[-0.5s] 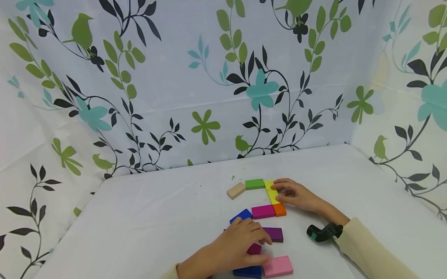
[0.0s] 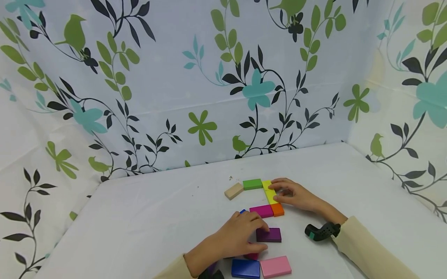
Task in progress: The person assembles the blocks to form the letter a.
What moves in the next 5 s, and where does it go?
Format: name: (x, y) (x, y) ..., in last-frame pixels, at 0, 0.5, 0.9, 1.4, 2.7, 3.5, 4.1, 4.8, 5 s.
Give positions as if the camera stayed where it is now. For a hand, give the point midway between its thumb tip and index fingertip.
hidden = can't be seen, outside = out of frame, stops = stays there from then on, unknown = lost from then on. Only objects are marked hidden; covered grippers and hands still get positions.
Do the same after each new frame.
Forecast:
plum rectangular block: (270, 235) (270, 234) (271, 232) (271, 234) (282, 227) (284, 226) stops
left hand: (264, 239) (265, 235) (268, 234) (265, 236) (274, 233) (281, 230) (283, 230) (269, 233) (262, 238)

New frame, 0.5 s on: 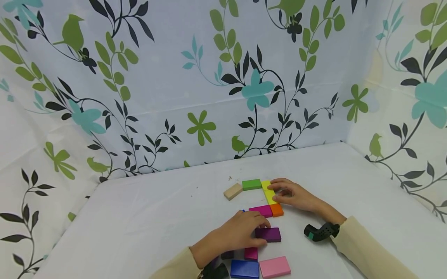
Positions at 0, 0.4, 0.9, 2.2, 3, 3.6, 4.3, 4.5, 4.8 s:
plum rectangular block: (269, 235) (270, 233) (270, 234) (281, 228) (283, 227) stops
left hand: (264, 235) (267, 234) (264, 236) (273, 234) (280, 230) (283, 230) (268, 233) (261, 238) (258, 242)

